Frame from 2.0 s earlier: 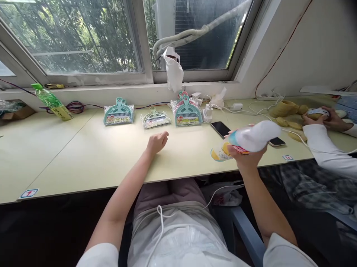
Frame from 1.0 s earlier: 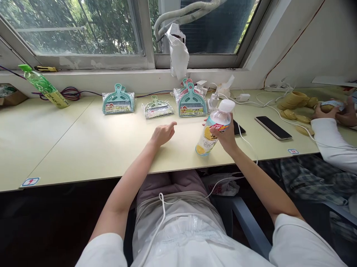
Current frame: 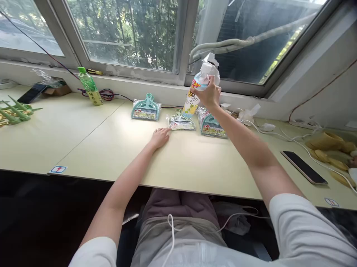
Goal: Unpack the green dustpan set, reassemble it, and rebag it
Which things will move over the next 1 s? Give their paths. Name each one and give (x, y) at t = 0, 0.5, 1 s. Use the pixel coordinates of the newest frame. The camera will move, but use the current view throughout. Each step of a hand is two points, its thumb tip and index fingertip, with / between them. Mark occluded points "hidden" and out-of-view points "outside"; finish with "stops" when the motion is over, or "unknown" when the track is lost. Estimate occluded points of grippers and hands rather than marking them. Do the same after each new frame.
lemon drink bottle with white cap: (196, 92) (183, 95) (192, 100)
left hand: (168, 136)/(171, 129) (165, 134)/(166, 136) (167, 136)/(171, 130)
right hand: (192, 87)/(203, 81) (181, 89)/(190, 86) (189, 95)/(200, 91)

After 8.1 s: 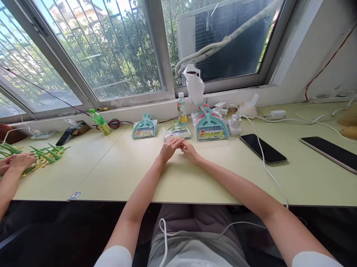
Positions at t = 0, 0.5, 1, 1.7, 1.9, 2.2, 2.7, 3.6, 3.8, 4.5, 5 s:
green dustpan: (177, 131) (177, 131) (176, 135) (174, 141) (172, 142) (173, 142) (172, 137) (173, 134) (175, 134) (176, 140) (174, 144)
green hand brush with grey bristles: (177, 131) (177, 131) (176, 135) (174, 141) (172, 142) (173, 142) (172, 137) (173, 134) (175, 134) (175, 140) (173, 144)
colorful paper label card: (178, 135) (178, 135) (177, 140) (173, 144) (171, 145) (172, 145) (175, 140) (177, 139) (178, 140) (180, 144) (180, 146)
clear plastic bag: (177, 132) (177, 132) (177, 136) (174, 141) (172, 142) (173, 142) (172, 137) (173, 135) (174, 135) (170, 137) (145, 132)
left hand: (178, 143)/(184, 140) (165, 138)/(166, 135) (166, 140)/(170, 140) (159, 135)/(161, 139) (161, 134)/(167, 142) (164, 140)/(168, 140) (160, 139)/(162, 137) (161, 140)/(162, 135) (161, 140)/(163, 134) (160, 137)/(163, 136) (137, 141)/(139, 137)
right hand: (179, 146)/(175, 145) (188, 138)/(192, 135) (186, 146)/(186, 136) (184, 145)/(177, 146) (182, 145)/(176, 149) (182, 146)/(177, 147) (179, 144)/(178, 144) (182, 140)/(183, 140) (182, 141)/(183, 139) (181, 142)/(185, 139) (181, 144)/(184, 140)

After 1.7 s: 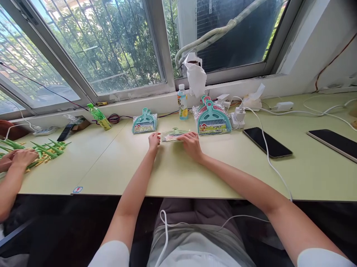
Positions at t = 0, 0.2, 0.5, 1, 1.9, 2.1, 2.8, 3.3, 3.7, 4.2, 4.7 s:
green dustpan: (174, 136) (172, 137) (173, 137) (172, 132) (173, 128) (175, 129) (176, 135) (174, 139) (174, 138) stops
green hand brush with grey bristles: (174, 136) (172, 137) (173, 137) (172, 132) (173, 128) (175, 129) (175, 135) (173, 139) (174, 138) stops
colorful paper label card: (173, 139) (171, 139) (172, 140) (176, 135) (177, 134) (179, 134) (180, 139) stops
clear plastic bag: (174, 136) (172, 137) (173, 137) (171, 132) (173, 129) (174, 130) (170, 131) (144, 127) (137, 133) (123, 146) (123, 146)
left hand: (159, 130)/(160, 134) (161, 128)/(167, 137) (164, 134)/(168, 134) (160, 133)/(162, 132) (161, 134)/(162, 130) (161, 134)/(163, 129) (160, 132)/(163, 130) (137, 136)/(138, 132) unknown
right hand: (184, 140)/(177, 141) (182, 140)/(176, 143) (182, 141)/(177, 141) (180, 138)/(178, 139) (182, 134)/(183, 135) (182, 135)/(184, 133) stops

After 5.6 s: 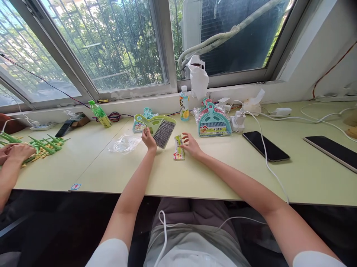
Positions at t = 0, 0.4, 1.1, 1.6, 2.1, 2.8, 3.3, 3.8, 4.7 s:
green dustpan: (160, 129) (173, 129) (189, 134) (189, 131) (178, 128) (170, 132) (171, 142) stops
green hand brush with grey bristles: (162, 131) (173, 132) (190, 137) (189, 133) (181, 139) (203, 147) (204, 153) (206, 155) (208, 155)
left hand: (146, 127)/(150, 129) (167, 134)/(166, 129) (182, 146)/(183, 138) (178, 143)/(181, 133) (168, 136)/(169, 129) (153, 128)/(157, 131) (158, 135)/(161, 138) stops
right hand: (180, 146)/(181, 135) (180, 140)/(181, 135) (185, 138)/(190, 135) (184, 137)/(189, 132) (180, 140)/(186, 136) (193, 138)/(200, 137) (198, 144)/(204, 144) (200, 147)/(205, 145) (201, 146)/(205, 144)

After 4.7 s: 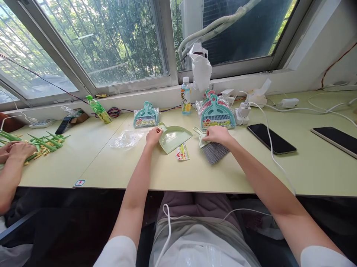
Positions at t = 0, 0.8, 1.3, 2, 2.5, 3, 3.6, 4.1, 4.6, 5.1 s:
green dustpan: (173, 137) (201, 148) (202, 149) (204, 147) (204, 146) (205, 148) (203, 149) (203, 148) (202, 148) (195, 135)
green hand brush with grey bristles: (211, 148) (202, 151) (202, 151) (204, 150) (206, 149) (205, 149) (204, 151) (204, 150) (203, 151) (196, 138)
left hand: (162, 130)/(162, 133) (180, 139)/(181, 128) (178, 137)/(185, 133) (180, 138)/(187, 136) (181, 139)/(187, 136) (182, 140)/(187, 136) (184, 139)/(192, 133) (185, 139)/(191, 135) (183, 139)/(191, 135) (187, 129)/(192, 126)
right hand: (204, 140)/(208, 138) (195, 140)/(197, 138) (192, 141)/(194, 139) (194, 141)/(195, 140) (195, 141)/(197, 139) (194, 142)/(197, 140) (192, 141)/(194, 141) (192, 143)/(194, 142) (192, 142)/(194, 142) (193, 127)/(194, 126)

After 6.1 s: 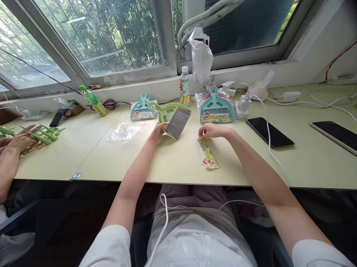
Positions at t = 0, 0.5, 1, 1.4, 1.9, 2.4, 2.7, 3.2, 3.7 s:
green dustpan: (173, 119) (182, 122) (179, 115) (182, 120) (183, 119) (183, 119) (183, 119) (184, 117) (188, 110)
green hand brush with grey bristles: (176, 120) (183, 122) (180, 115) (183, 119) (183, 119) (184, 118) (184, 119) (185, 116) (189, 110)
colorful paper label card: (208, 154) (188, 129) (184, 120) (188, 122) (188, 122) (189, 122) (189, 122) (190, 119) (195, 113)
left hand: (170, 123)/(169, 117) (179, 133)/(180, 120) (179, 127)/(177, 118) (185, 129)/(173, 117) (185, 129)/(175, 117) (184, 129)/(174, 116) (184, 129)/(174, 116) (182, 122)/(170, 112) (205, 142)/(206, 127)
right hand: (198, 139)/(201, 138) (198, 119)/(199, 120) (189, 122)/(192, 118) (191, 124)/(194, 122) (191, 124)/(195, 123) (190, 124)/(195, 123) (190, 124)/(195, 124) (192, 121)/(197, 121) (196, 118)/(200, 118)

